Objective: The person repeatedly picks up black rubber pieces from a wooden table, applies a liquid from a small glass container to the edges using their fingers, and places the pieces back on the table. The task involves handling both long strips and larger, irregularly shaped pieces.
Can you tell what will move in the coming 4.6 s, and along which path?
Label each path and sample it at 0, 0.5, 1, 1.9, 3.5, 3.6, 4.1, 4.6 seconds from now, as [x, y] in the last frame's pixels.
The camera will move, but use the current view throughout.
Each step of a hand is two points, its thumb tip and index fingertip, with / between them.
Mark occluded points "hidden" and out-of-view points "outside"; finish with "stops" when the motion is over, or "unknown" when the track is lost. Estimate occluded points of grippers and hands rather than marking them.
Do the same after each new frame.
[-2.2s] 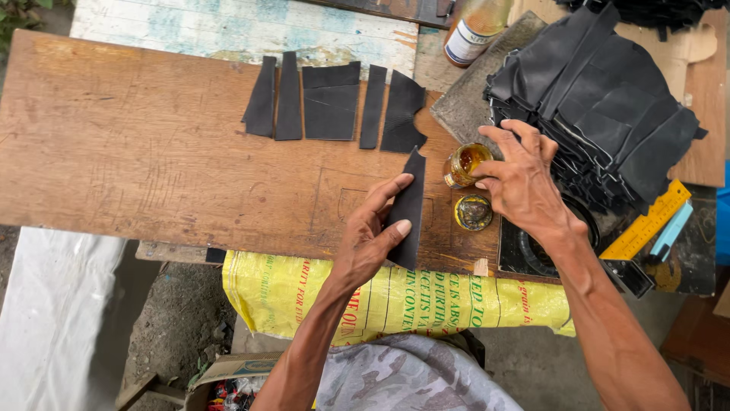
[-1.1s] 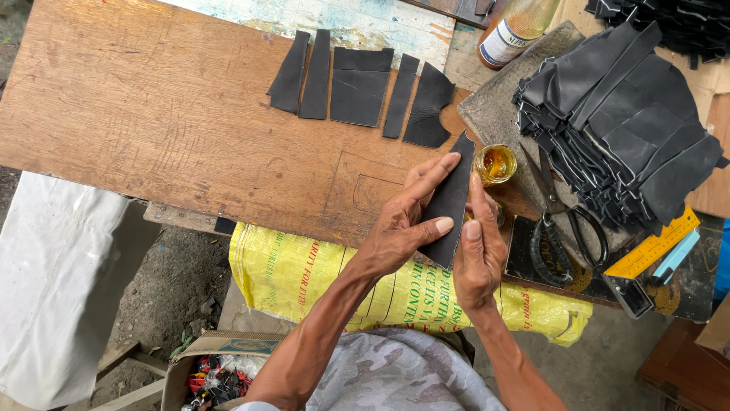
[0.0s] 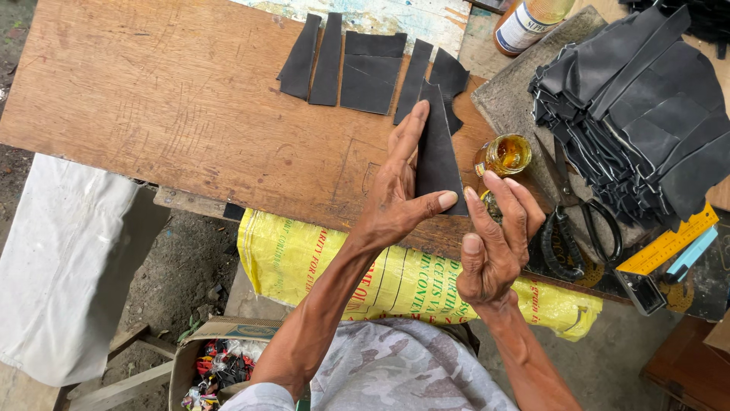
tapered black rubber piece with notched tip: [438, 154] [430, 151] [448, 194] [418, 172] hidden hidden hidden [61, 113]
long narrow black rubber strip: [641, 62] [641, 62] [641, 62] [641, 62] [641, 62] [641, 62] [641, 62] [729, 44]
left hand: [456, 198]/[421, 106] [450, 195]/[416, 105] [446, 233]/[453, 142] [431, 212]/[411, 122] [108, 67]/[89, 40] [244, 60]/[239, 31] [678, 42]/outside outside
right hand: [474, 235]/[468, 191] [478, 248]/[461, 203] [487, 204]/[483, 154] [452, 216]/[442, 159] [566, 182]/[572, 165] [708, 150]/outside [674, 113]/outside [698, 145]/[720, 112]

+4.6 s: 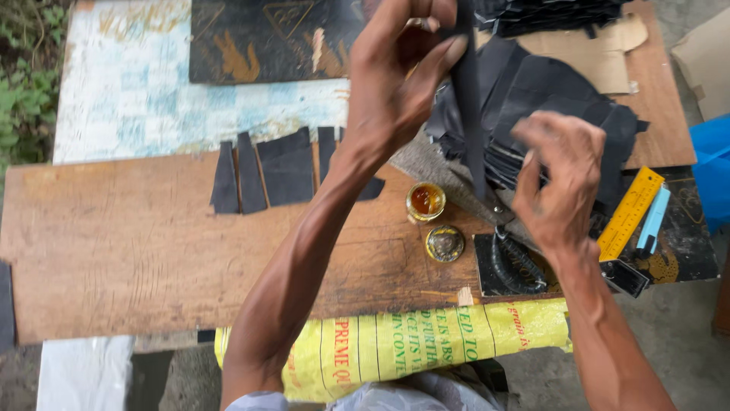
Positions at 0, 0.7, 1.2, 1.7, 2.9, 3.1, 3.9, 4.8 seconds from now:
long narrow black rubber strip: [468, 97] [365, 267] [366, 267] [371, 265] [365, 254] [347, 237] [317, 224] [343, 222]
left hand: [456, 48]/[442, 31] [352, 271]/[346, 241] [360, 279]/[348, 234] [367, 291]/[352, 231] [362, 284]/[341, 219] [347, 265]/[323, 207] [333, 261]/[306, 220] [353, 286]/[332, 215]
right hand: [519, 158]/[513, 133] [433, 220]/[413, 215] [401, 232]/[404, 210] [385, 255]/[378, 218] [373, 270]/[364, 220] [366, 299]/[348, 251] [435, 219]/[408, 206] [397, 237]/[381, 216]

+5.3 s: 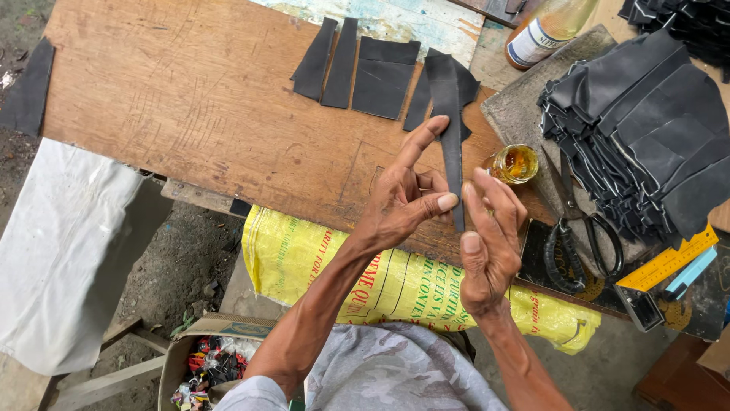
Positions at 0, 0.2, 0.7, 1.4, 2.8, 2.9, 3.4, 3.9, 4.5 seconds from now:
long narrow black rubber strip: [449, 137] [431, 130] [411, 132] [435, 164] [435, 228] [437, 228] [454, 222] [450, 221] [448, 210]
left hand: [456, 202]/[437, 122] [447, 194]/[421, 114] [431, 186]/[401, 117] [429, 200]/[391, 134] [437, 238]/[445, 184] [439, 238]/[450, 181] [452, 243]/[463, 174] [451, 241]/[461, 167] [450, 227]/[457, 152]
right hand: [468, 233]/[465, 185] [446, 230]/[454, 192] [438, 214]/[448, 205] [480, 192]/[546, 141] [536, 189]/[530, 176] [529, 184]/[532, 173] [477, 192]/[499, 150] [479, 190]/[486, 152] [473, 213]/[473, 173]

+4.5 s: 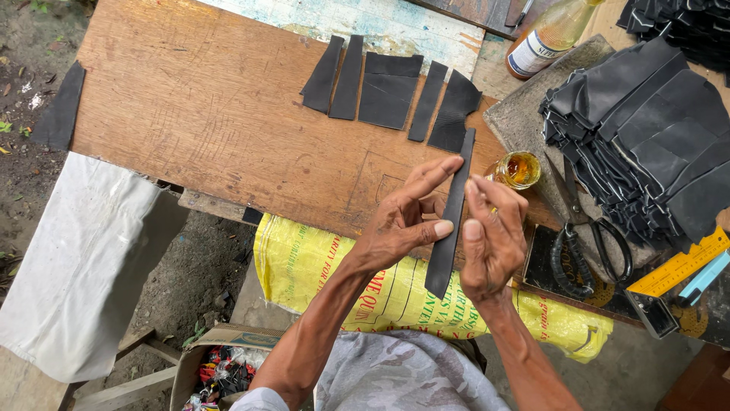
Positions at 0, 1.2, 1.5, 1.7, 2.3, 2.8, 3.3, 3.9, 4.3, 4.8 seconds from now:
long narrow black rubber strip: [451, 217] [441, 192] [437, 196] [439, 193] [465, 179] [463, 165] [459, 154] [454, 161] [399, 180] [272, 153]
left hand: [452, 233]/[458, 162] [447, 201]/[439, 143] [442, 206]/[440, 167] [442, 212]/[442, 168] [465, 235]/[471, 167] [465, 227]/[461, 153] [457, 221]/[449, 140] [440, 232]/[442, 149] [329, 290]/[334, 201] [205, 209]/[168, 174]
right hand: [473, 220]/[473, 181] [521, 199]/[520, 174] [545, 210]/[520, 182] [553, 197]/[529, 183] [515, 205]/[517, 173] [481, 230]/[478, 190] [478, 241]/[470, 201] [463, 232]/[454, 182] [364, 212]/[344, 161] [241, 218]/[254, 156]

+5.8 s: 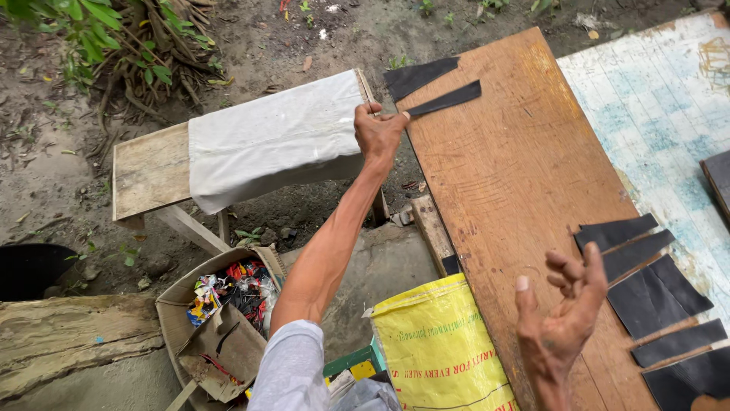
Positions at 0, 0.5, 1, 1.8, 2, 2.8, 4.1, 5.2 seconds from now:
long narrow black rubber strip: [443, 100] [436, 84] [439, 81] [437, 102] stops
left hand: [406, 118]/[381, 109] [399, 106]/[375, 101] [399, 108]/[374, 97] [451, 132]/[448, 129] [588, 311]/[558, 327] outside outside outside
right hand: [524, 279]/[596, 245] [515, 311]/[575, 283] [524, 323]/[586, 296] outside outside outside outside outside

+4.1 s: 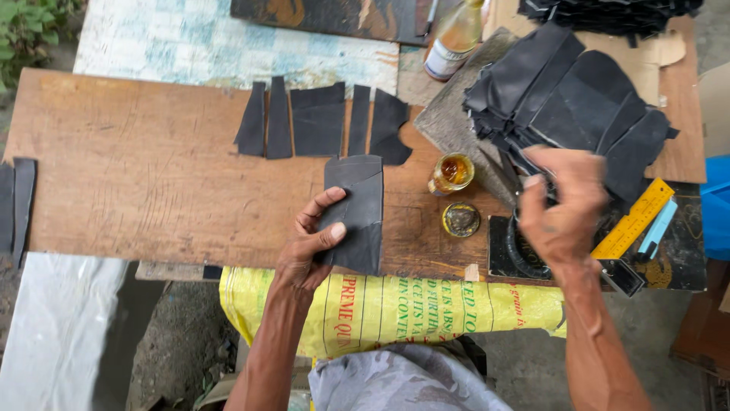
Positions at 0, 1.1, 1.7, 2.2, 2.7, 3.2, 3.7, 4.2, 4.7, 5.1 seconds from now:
wide black rubber panel: [354, 213] [379, 221] [387, 209] [393, 206] [389, 201] [377, 184] [373, 177] [371, 169] stops
left hand: [345, 230]/[343, 196] [366, 243]/[365, 214] [376, 233]/[363, 196] [378, 233]/[365, 193] [377, 230]/[365, 189] [367, 209]/[355, 173] [370, 210]/[350, 166] [364, 201]/[346, 161] stops
right hand: [536, 181]/[532, 157] [477, 190]/[453, 187] [424, 197]/[418, 170] [402, 212]/[393, 171] [401, 210]/[390, 164] [395, 242]/[382, 196] [381, 246]/[384, 190] [374, 240]/[382, 200] [414, 236]/[382, 181] [413, 227]/[385, 178]

